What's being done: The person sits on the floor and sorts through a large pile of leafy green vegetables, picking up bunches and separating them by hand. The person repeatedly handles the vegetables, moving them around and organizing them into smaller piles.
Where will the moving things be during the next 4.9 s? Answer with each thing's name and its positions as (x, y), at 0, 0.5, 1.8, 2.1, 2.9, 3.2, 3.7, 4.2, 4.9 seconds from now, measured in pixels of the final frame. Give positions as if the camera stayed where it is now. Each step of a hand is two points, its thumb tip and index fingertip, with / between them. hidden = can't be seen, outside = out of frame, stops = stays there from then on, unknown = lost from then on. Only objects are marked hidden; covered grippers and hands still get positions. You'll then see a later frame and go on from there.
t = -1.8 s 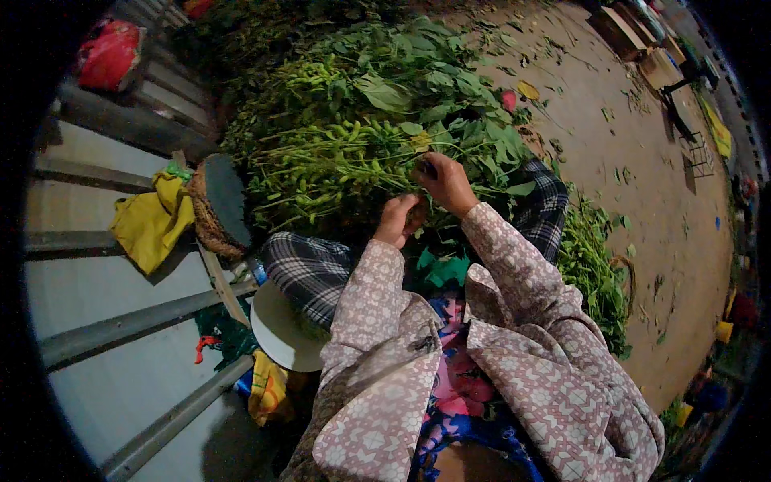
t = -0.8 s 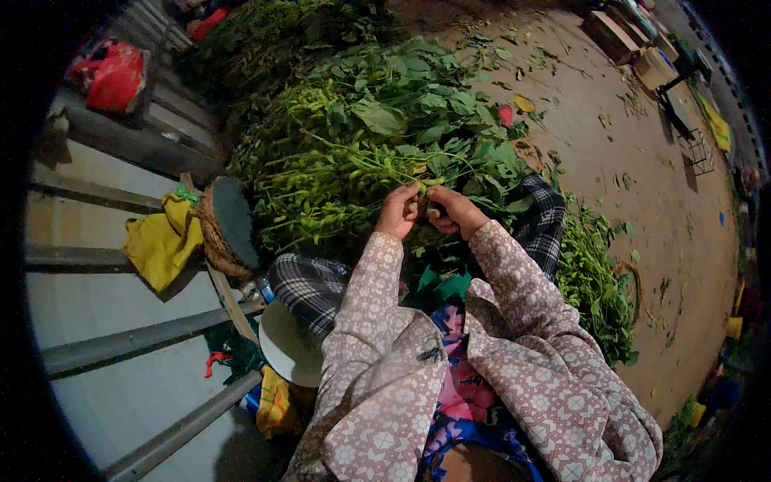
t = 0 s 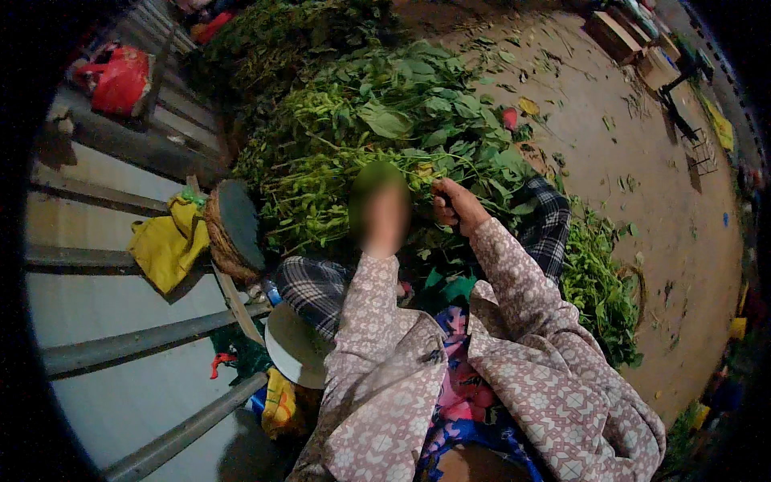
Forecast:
small dark snips: (445, 201) (441, 201) hidden hidden (416, 218) (418, 217) hidden hidden hidden
left hand: (395, 192)/(398, 187) (390, 177)/(384, 172) (396, 195)/(396, 199) (396, 198)/(396, 202) (398, 196)/(397, 198) (396, 195)/(397, 198) (393, 190)/(399, 192) (392, 187)/(398, 189) (394, 197)/(399, 190)
right hand: (438, 181)/(439, 192) (434, 183)/(436, 192) (404, 202)/(404, 208) (409, 206)/(407, 212) (412, 202)/(407, 211) (411, 202)/(406, 212) (408, 202)/(408, 211) (399, 199)/(400, 194) (379, 188)/(373, 177)

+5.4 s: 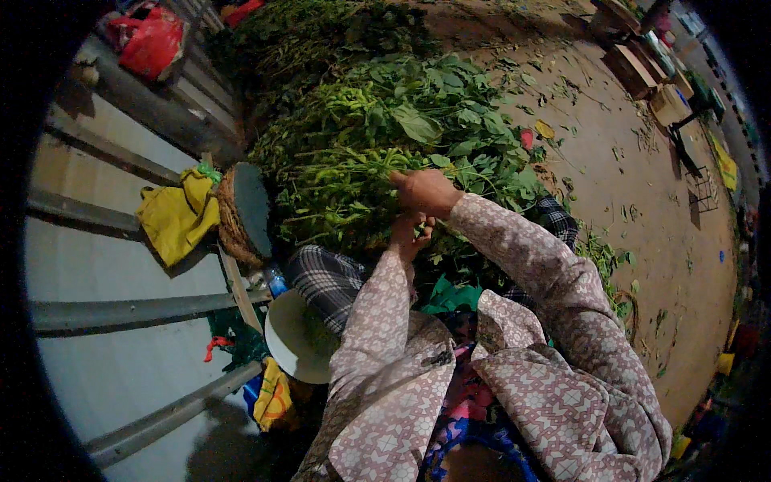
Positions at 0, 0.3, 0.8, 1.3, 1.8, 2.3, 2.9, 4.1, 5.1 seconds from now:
handful of green soybean pods: (419, 228) (406, 224) (415, 220) (411, 219) (417, 220) (408, 218) (383, 214) (393, 212) hidden
small dark snips: hidden (428, 192) (428, 211) (429, 230) (431, 233) hidden hidden hidden hidden
left hand: (420, 214)/(428, 218) (405, 206)/(415, 207) (410, 203)/(413, 206) (406, 203)/(410, 209) (420, 212)/(421, 213) (408, 212)/(413, 208) (373, 191)/(382, 193) (388, 194)/(389, 196) (383, 227)/(388, 216)
right hand: (404, 192)/(404, 184) (418, 199)/(425, 189) (424, 213)/(424, 216) (425, 216)/(420, 226) (426, 219)/(420, 229) (419, 198)/(419, 207) (380, 161)/(390, 151) (400, 203)/(400, 212) (419, 256)/(419, 249)

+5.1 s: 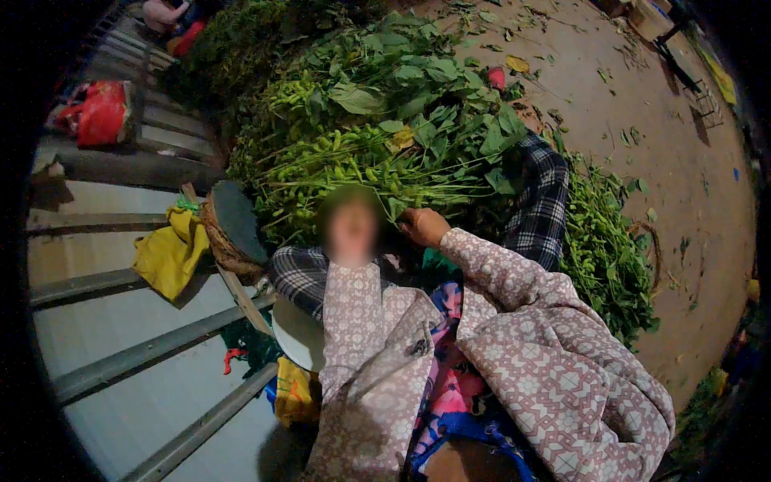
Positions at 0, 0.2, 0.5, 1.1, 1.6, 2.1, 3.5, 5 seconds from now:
handful of green soybean pods: hidden hidden hidden (411, 215) (407, 195) (403, 203) (401, 217) (384, 196)
small dark snips: hidden hidden (435, 180) (417, 172) (420, 192) (423, 214) (405, 173) (408, 203)
left hand: (352, 210)/(354, 198) (376, 196)/(381, 182) (391, 200)/(398, 189) (402, 191)/(412, 191) (398, 180)/(399, 189) (399, 187)/(401, 192) (398, 200)/(407, 194) (378, 178)/(380, 185)
right hand: (402, 228)/(401, 220) (412, 228)/(409, 219) (423, 189)/(428, 183) (410, 174)/(416, 166) (416, 193)/(416, 196) (416, 200)/(414, 207) (396, 179)/(401, 168) (399, 192)/(397, 197)

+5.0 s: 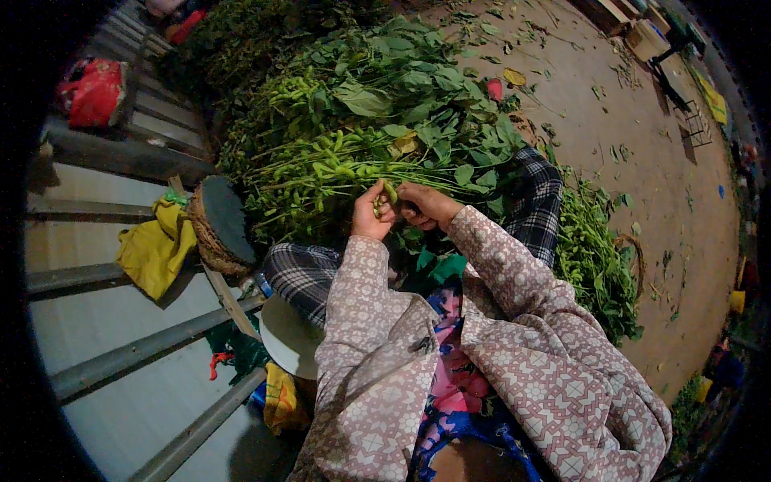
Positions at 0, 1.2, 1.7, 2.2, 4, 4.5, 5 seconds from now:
left hand: (378, 180)/(380, 187) (376, 185)/(386, 185) (377, 185)/(386, 180) (369, 175)/(379, 172) (380, 186)/(389, 183) stops
right hand: (400, 196)/(398, 201) (388, 205)/(394, 192) (374, 191)/(377, 178) (370, 181)/(368, 171) (374, 197)/(382, 190) (369, 184)/(375, 169) (391, 185)/(398, 176)

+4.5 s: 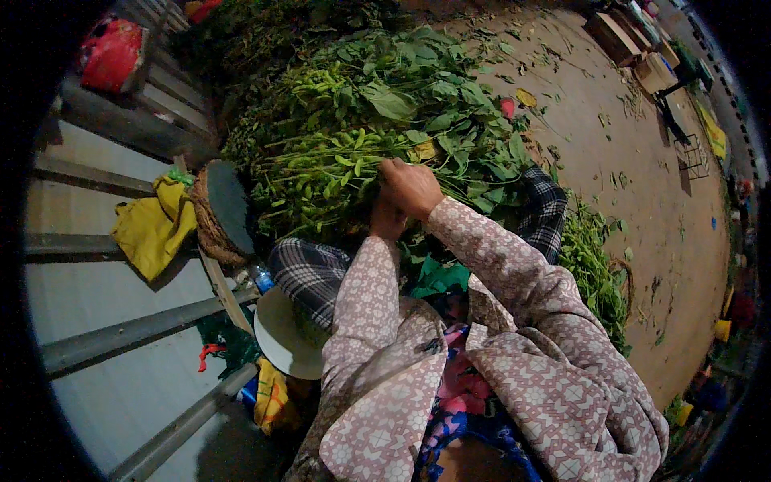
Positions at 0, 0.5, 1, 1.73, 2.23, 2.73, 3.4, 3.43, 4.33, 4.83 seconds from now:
small dark snips: hidden hidden hidden hidden (421, 179) hidden hidden hidden (423, 201) (426, 202)
right hand: (385, 186)/(393, 172) (406, 189)/(414, 181) (404, 196)/(412, 194) (413, 181)/(416, 183) (410, 182)/(417, 179) (412, 194)/(419, 192) (413, 193)/(413, 199) (413, 192)/(412, 199) (420, 184)/(421, 191) (421, 187)/(425, 195)

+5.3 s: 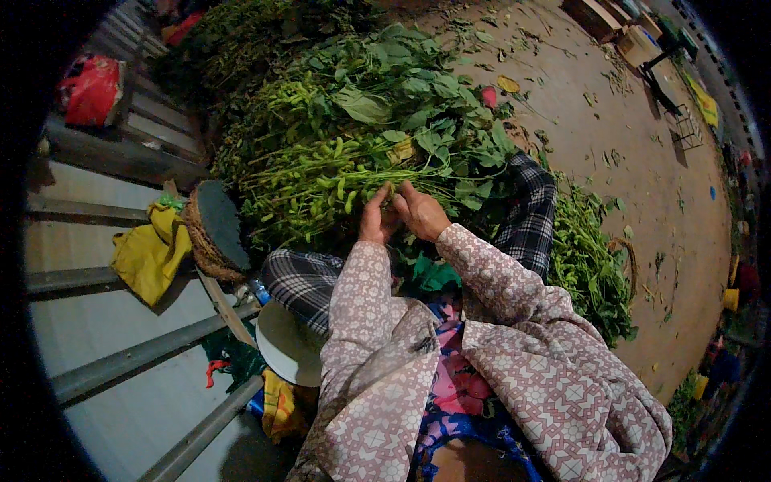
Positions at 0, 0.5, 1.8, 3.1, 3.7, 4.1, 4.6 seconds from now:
handful of green soybean pods: (389, 200) (390, 204) (394, 203) (408, 202) stops
small dark snips: hidden hidden (418, 179) (434, 195) (436, 217) (435, 219) (436, 204)
left hand: (383, 187)/(392, 187) (384, 189)/(387, 191) (385, 189)/(393, 186) (406, 187)/(412, 189) (408, 189)/(410, 192) (416, 192)/(416, 194) (406, 191)/(416, 187)
right hand: (397, 199)/(405, 196) (398, 193)/(401, 202) (405, 180)/(410, 174) (426, 197)/(425, 187) (428, 204)/(420, 205) stops

